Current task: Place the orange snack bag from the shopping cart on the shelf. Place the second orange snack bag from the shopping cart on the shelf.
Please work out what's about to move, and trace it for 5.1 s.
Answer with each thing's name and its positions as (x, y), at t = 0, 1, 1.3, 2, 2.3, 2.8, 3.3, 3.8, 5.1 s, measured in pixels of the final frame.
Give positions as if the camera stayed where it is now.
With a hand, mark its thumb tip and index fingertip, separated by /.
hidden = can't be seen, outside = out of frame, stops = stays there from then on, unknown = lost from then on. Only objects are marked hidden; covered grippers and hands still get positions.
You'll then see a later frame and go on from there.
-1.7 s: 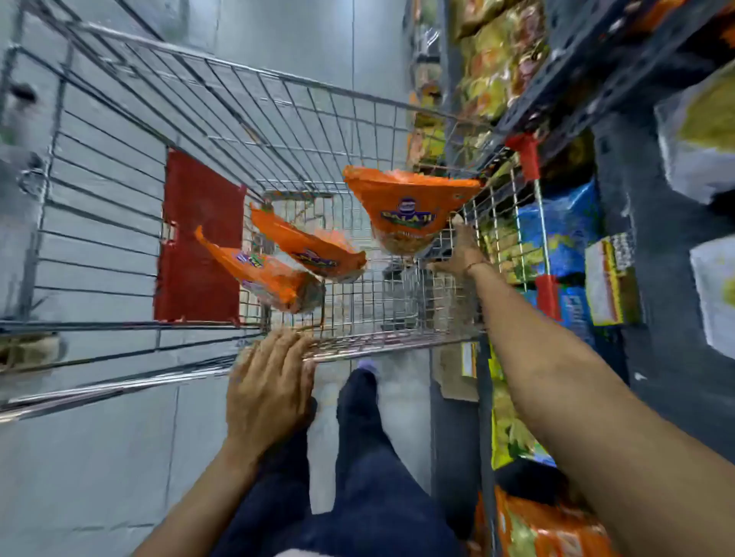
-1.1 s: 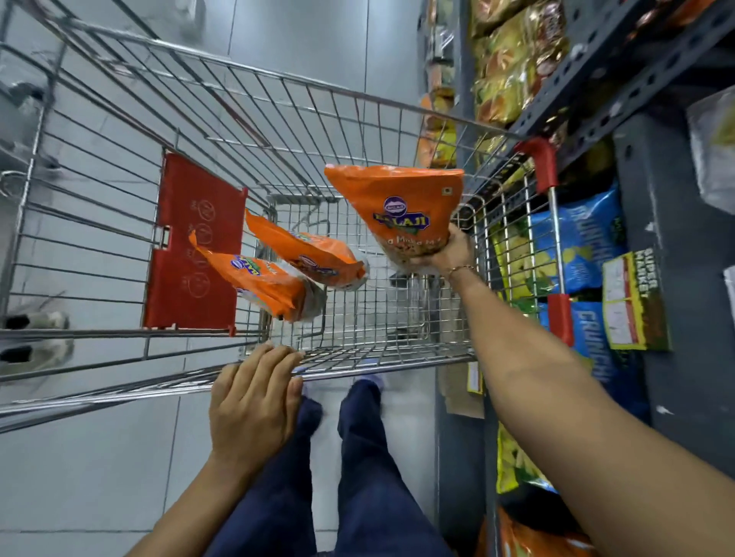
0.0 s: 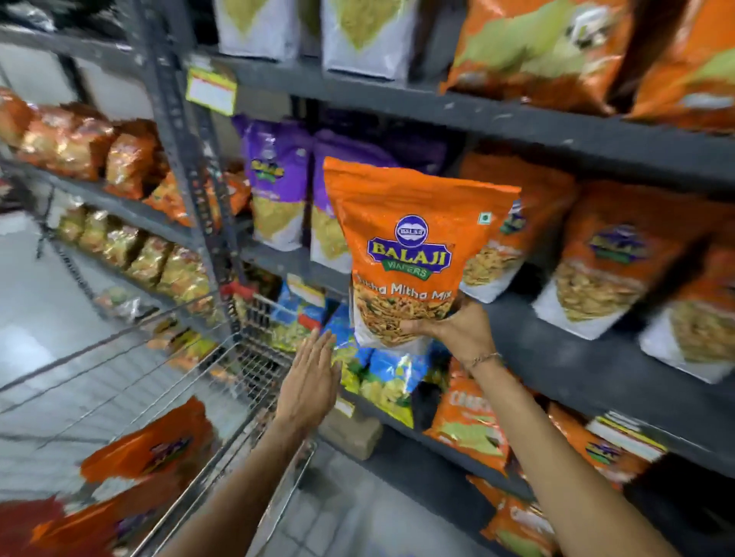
orange Balaji Tikha Mitha Mix bag: (408, 255) (500, 274) (495, 289) stops
orange Balaji Tikha Mitha Mix bag: (155, 448) (155, 448) (155, 448) (155, 448) (155, 448) (157, 449) (134, 413) (196, 308) (670, 308)
left hand: (338, 356)/(328, 346) (422, 324)/(412, 314) (415, 325)/(413, 312) (177, 495)/(161, 495) (175, 496)/(160, 509) (170, 498)/(153, 505) (155, 499)/(141, 504) (176, 495)/(169, 493) (485, 354)/(476, 338)
right hand: (402, 326)/(419, 297) (493, 301)/(513, 285) (488, 316)/(514, 312) (223, 401)/(223, 396) (226, 438)/(221, 421) (201, 441)/(190, 436) (183, 409)/(182, 397) (226, 361)/(239, 353) (646, 366)/(660, 353)

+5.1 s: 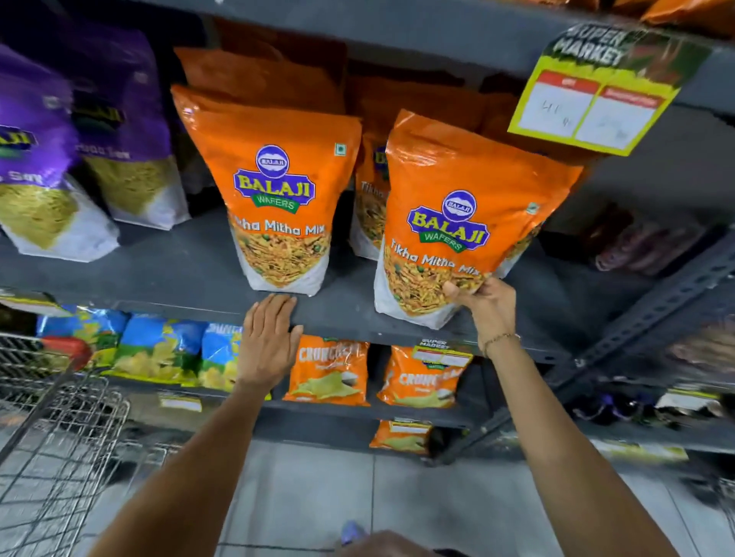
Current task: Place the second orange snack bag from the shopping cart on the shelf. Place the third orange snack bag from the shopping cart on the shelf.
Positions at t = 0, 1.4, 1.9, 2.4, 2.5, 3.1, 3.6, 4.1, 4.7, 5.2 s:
orange Balaji Tikha Mitha Mix bag: (450, 227) (428, 223) stops
orange Balaji Tikha Mitha Mix bag: outside outside outside outside outside outside outside outside (575, 300) (607, 283)
left hand: (296, 319)/(287, 300) outside outside outside outside outside outside outside (369, 334)/(350, 311) (367, 329)/(350, 310)
right hand: (443, 289)/(452, 273) (13, 478)/(5, 459) outside outside outside outside outside outside (535, 372)/(523, 340) (564, 334)/(577, 320)

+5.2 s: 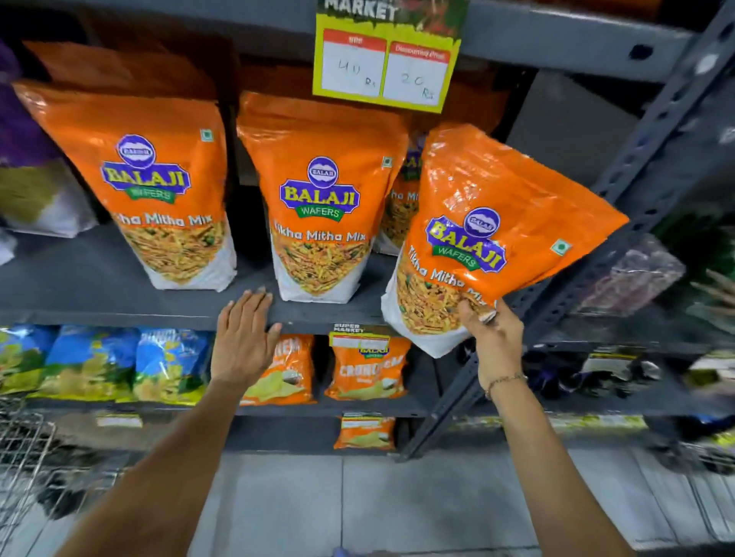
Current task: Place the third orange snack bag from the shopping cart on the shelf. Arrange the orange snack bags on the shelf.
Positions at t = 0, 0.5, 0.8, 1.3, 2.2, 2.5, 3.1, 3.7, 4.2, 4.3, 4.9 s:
orange Balaji Tikha Mitha Mix bag: (149, 189) (149, 189) (149, 189) (149, 189) (155, 191) (118, 188) (107, 185) stops
orange Balaji Tikha Mitha Mix bag: (319, 201) (319, 201) (319, 201) (319, 201) (319, 201) (319, 201) (319, 201) (306, 201) (291, 198) stops
orange Balaji Tikha Mitha Mix bag: (469, 243) (459, 210) (459, 211) (458, 217) stops
left hand: (277, 319)/(264, 302) (274, 320)/(262, 300) (275, 321)/(263, 299) (269, 317)/(260, 300) (152, 273)/(148, 247) (125, 272)/(123, 248) (196, 277)/(195, 253) (286, 278)/(267, 247) (274, 275)/(246, 238) (268, 273)/(238, 247) (428, 289)/(399, 248)
right hand: (458, 302)/(465, 287) (469, 256)/(468, 254) (468, 255)/(469, 248) (420, 294)/(417, 290) (166, 273)/(217, 239) (140, 272)/(190, 238) (321, 291)/(361, 285) (307, 294)/(335, 263) (307, 286)/(337, 259) (344, 290)/(357, 296) (439, 305)/(454, 281)

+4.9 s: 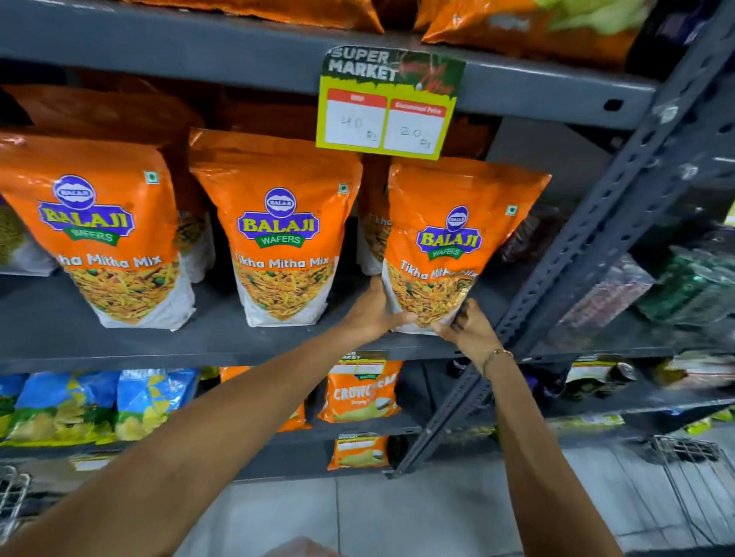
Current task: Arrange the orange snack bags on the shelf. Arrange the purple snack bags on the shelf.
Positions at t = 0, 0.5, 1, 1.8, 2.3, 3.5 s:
orange Balaji Tikha Mitha Mix bag: (446, 243) (426, 237) (427, 236) (427, 236) hidden hidden
left hand: (422, 315)/(391, 274) (401, 307)/(369, 284) (323, 315)/(317, 308) outside outside outside
right hand: (433, 328)/(445, 303) (418, 319)/(432, 292) (380, 325)/(385, 326) outside outside outside

